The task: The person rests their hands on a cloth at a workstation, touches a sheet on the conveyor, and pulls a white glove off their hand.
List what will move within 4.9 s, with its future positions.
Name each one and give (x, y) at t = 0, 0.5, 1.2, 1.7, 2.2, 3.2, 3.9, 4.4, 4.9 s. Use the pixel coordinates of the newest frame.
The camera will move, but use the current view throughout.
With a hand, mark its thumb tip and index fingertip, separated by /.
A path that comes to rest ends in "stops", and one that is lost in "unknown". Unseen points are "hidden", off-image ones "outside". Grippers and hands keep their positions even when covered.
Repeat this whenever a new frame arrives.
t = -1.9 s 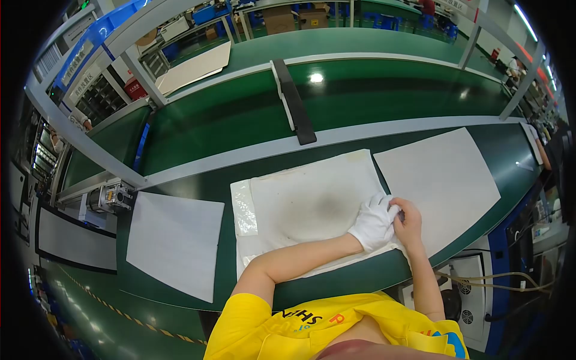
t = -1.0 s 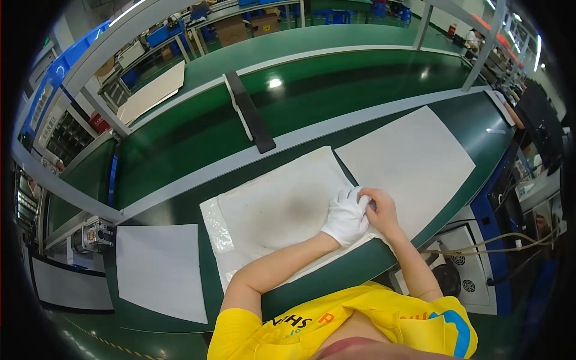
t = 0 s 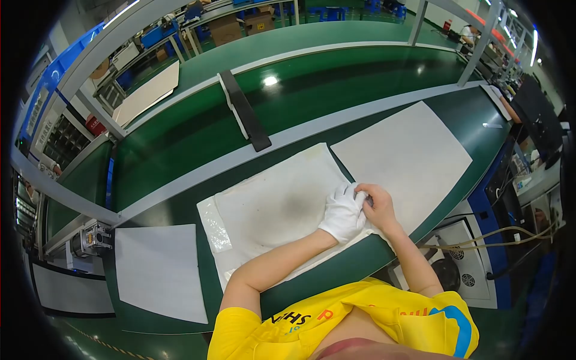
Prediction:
left hand: (364, 208)/(363, 195) (373, 224)/(386, 214) (359, 245)/(361, 244) (349, 236)/(344, 234) (341, 233)/(339, 233) (341, 232)/(338, 233) (340, 228)/(338, 231) (339, 228)/(336, 230) (341, 227)/(334, 227)
right hand: (365, 198)/(359, 189) (368, 197)/(365, 186) (352, 229)/(346, 232) (344, 232)/(338, 236) (370, 230)/(380, 237) (382, 223)/(387, 232) (379, 216)/(382, 225) (367, 216)/(371, 223) (358, 214)/(362, 219)

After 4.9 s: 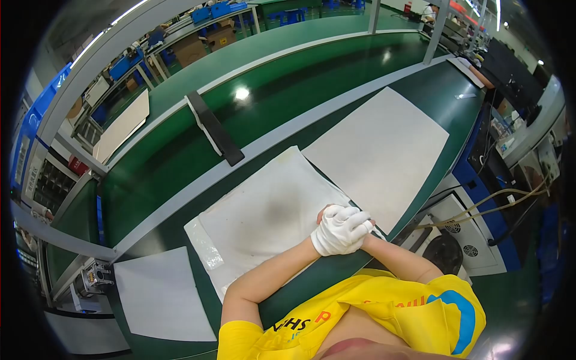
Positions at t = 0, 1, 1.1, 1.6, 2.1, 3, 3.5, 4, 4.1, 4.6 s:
right hand: (338, 209)/(343, 213) (328, 204)/(330, 204) (330, 204)/(331, 203) (329, 205)/(329, 202) (326, 213)/(323, 210) (244, 227)/(231, 204) (235, 213)/(230, 200) (249, 197)/(242, 190) (248, 198)/(242, 190) (238, 201)/(237, 193)

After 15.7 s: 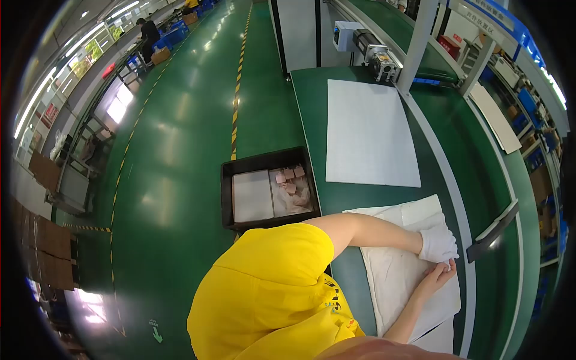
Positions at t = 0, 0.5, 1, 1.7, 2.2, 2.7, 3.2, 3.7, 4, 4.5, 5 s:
left hand: (453, 257)/(446, 254) (453, 257)/(446, 253) (447, 269)/(444, 261) (453, 258)/(448, 254) (454, 260)/(449, 254) (461, 262)/(460, 253) (462, 286)/(463, 283) (458, 292)/(458, 292) stops
right hand: (444, 262)/(449, 257) (445, 262)/(450, 258) (438, 270)/(436, 266) (432, 292)/(443, 290) stops

